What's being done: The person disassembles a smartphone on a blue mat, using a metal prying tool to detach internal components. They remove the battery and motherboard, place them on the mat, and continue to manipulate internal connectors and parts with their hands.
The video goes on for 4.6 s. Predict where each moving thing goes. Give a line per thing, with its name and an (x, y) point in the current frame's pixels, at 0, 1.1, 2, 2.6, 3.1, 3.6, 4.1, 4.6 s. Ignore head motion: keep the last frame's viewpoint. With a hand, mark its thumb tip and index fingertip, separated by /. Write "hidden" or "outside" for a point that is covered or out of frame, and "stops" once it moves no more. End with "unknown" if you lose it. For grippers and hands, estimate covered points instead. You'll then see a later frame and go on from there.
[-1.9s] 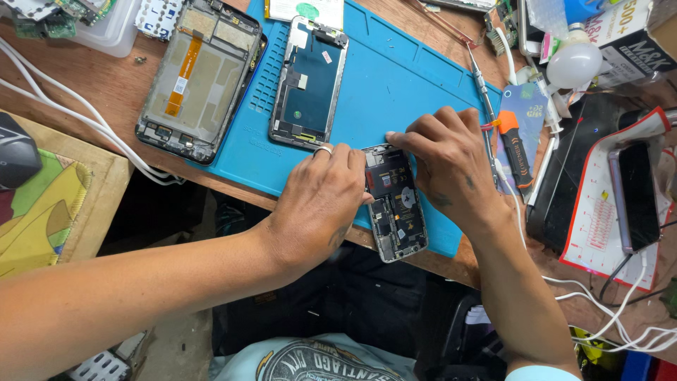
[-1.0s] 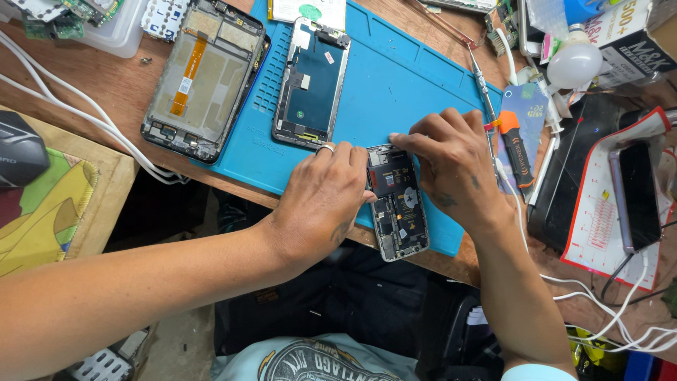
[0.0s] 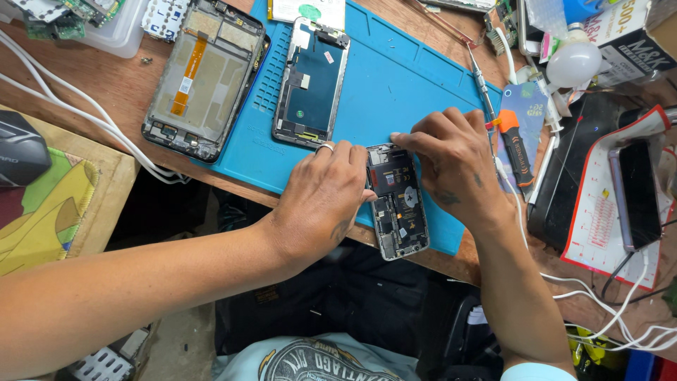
thin metal tweezers (prying tool): hidden (410, 143) (410, 142) (414, 142) (409, 145) (404, 147) (435, 145) (389, 147)
left hand: (376, 196)/(355, 171) (376, 200)/(355, 171) (376, 200)/(355, 172) (376, 200)/(361, 164) (379, 197)/(359, 167) (376, 190)/(362, 162) (391, 209)/(378, 197) (373, 197)/(354, 162)
right hand: (428, 165)/(395, 142) (430, 151)/(410, 142) (418, 146)/(405, 139) (429, 149)/(417, 142) (425, 157)/(398, 144) (411, 150)/(401, 144) (421, 147)/(419, 138) (411, 155)/(389, 143)

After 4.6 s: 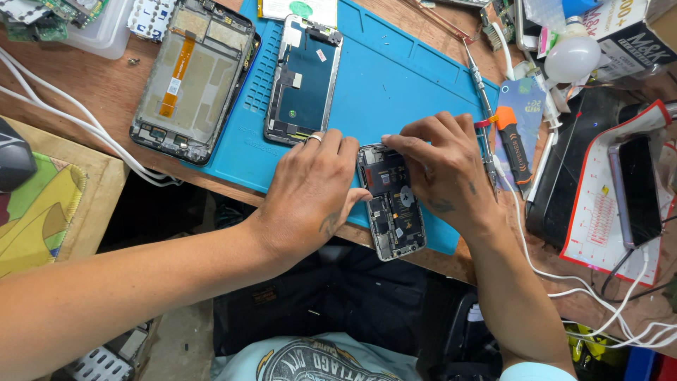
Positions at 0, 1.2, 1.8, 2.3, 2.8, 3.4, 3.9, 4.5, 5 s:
right hand: (406, 154)/(382, 142) (414, 150)/(386, 140) (415, 157)/(386, 142) (418, 161)/(384, 141) (420, 156)/(388, 141) (415, 160)/(381, 140) (405, 153)/(380, 144) (415, 158)/(383, 143) (408, 160)/(376, 142)

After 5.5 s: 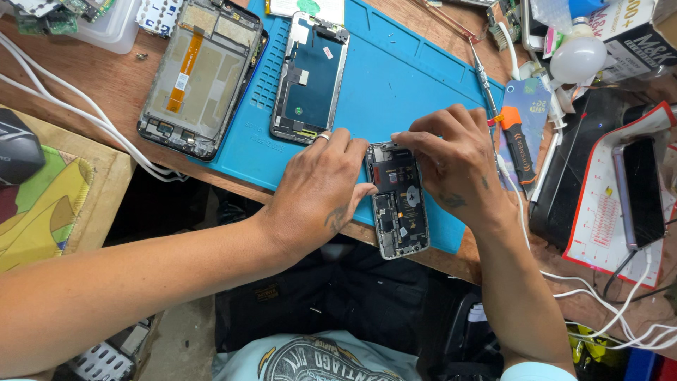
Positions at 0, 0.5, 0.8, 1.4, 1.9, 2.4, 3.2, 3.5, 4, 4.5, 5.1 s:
opened smartphone body with black battery: (398, 200) (398, 201) (398, 200) (398, 201) (400, 202) (398, 201) (401, 203) (400, 204) (403, 203) (407, 207) (416, 207)
thin metal tweezers (prying tool): hidden hidden hidden (381, 144) (382, 145) hidden hidden (387, 147) (432, 136) (431, 154) (449, 150)
left hand: (375, 193)/(360, 162) (375, 192)/(361, 159) (375, 192)/(361, 159) (375, 191)/(361, 158) (376, 191)/(362, 158) (375, 192)/(361, 159) (376, 193)/(364, 159) (375, 173)/(366, 157) (376, 154)/(355, 169) (392, 232)/(369, 186) (400, 275)/(419, 208)
right hand: (422, 152)/(396, 141) (419, 156)/(391, 141) (420, 156)/(391, 141) (419, 158)/(384, 140) (407, 152)/(385, 142) (417, 158)/(384, 140) (406, 160)/(382, 149) (415, 159)/(392, 146) (420, 143)/(413, 126) (423, 156)/(424, 148) (429, 152)/(443, 151)

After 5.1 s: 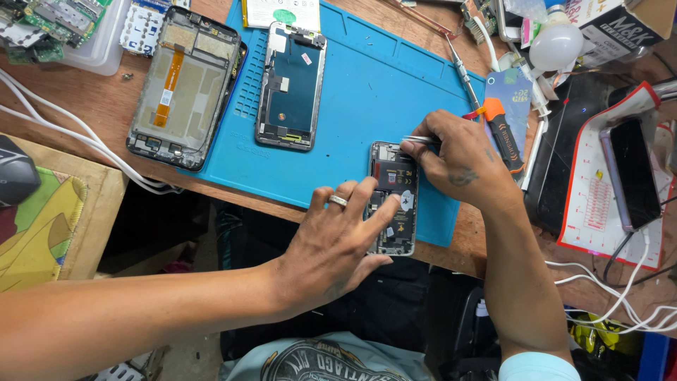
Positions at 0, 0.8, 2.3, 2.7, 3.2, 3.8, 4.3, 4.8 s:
opened smartphone body with black battery: (392, 198) (393, 197) (355, 179) stops
thin metal tweezers (prying tool): (425, 140) (429, 145) (416, 167) (415, 168) (415, 167) (420, 161) (419, 166) (409, 166)
left hand: (385, 267)/(395, 199) (375, 262)/(381, 160) (360, 211)/(353, 141) stops
right hand: (405, 143)/(420, 141) (415, 149)/(428, 152) (408, 174)/(401, 146) (409, 174)/(400, 146) (405, 169)/(399, 147) (405, 164)/(394, 141) (409, 168)/(397, 141) (399, 166)/(391, 137)

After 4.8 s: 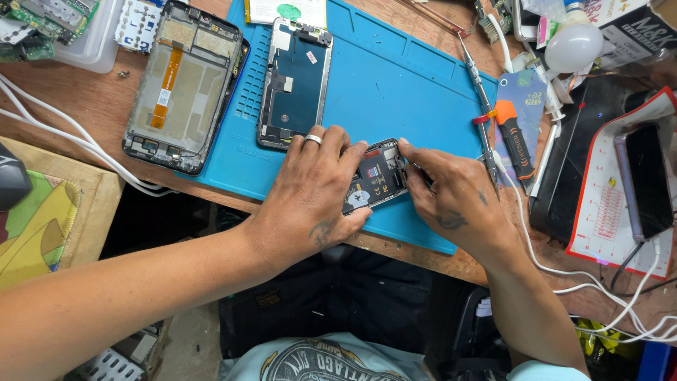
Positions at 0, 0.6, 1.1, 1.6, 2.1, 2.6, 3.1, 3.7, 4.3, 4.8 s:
thin metal tweezers (prying tool): (417, 171) (417, 160) hidden hidden hidden hidden hidden hidden hidden (409, 139)
right hand: (407, 171)/(399, 141) (411, 165)/(403, 141) (417, 173)/(404, 147) (410, 175)/(402, 144) (406, 168)/(396, 138) (410, 166)/(399, 142) (403, 165)/(396, 142) (407, 165)/(396, 139) (429, 155)/(390, 134) (421, 146)/(399, 132)

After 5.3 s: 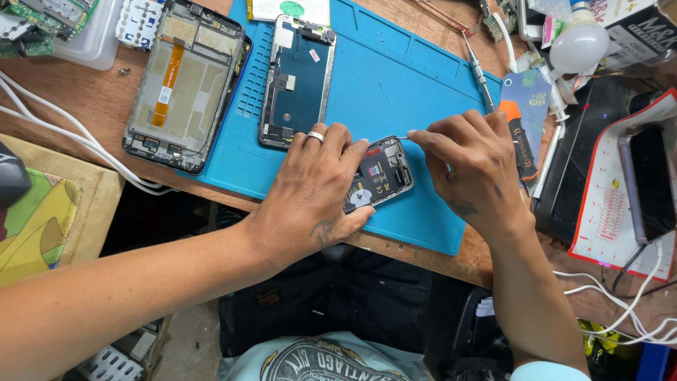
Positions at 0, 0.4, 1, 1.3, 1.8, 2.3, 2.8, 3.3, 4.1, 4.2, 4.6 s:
thin metal tweezers (prying tool): (408, 139) (405, 139) hidden hidden hidden (426, 147) (427, 148) (419, 145) (410, 140) (406, 138) (403, 140)
right hand: (427, 147)/(411, 136) (423, 148)/(409, 137) (427, 145)/(407, 137) (430, 144)/(403, 136) (435, 153)/(402, 132) (419, 154)/(411, 136) (415, 162)/(416, 136) (426, 151)/(418, 136) (431, 141)/(414, 137) (439, 144)/(412, 138) (438, 146)/(408, 139)

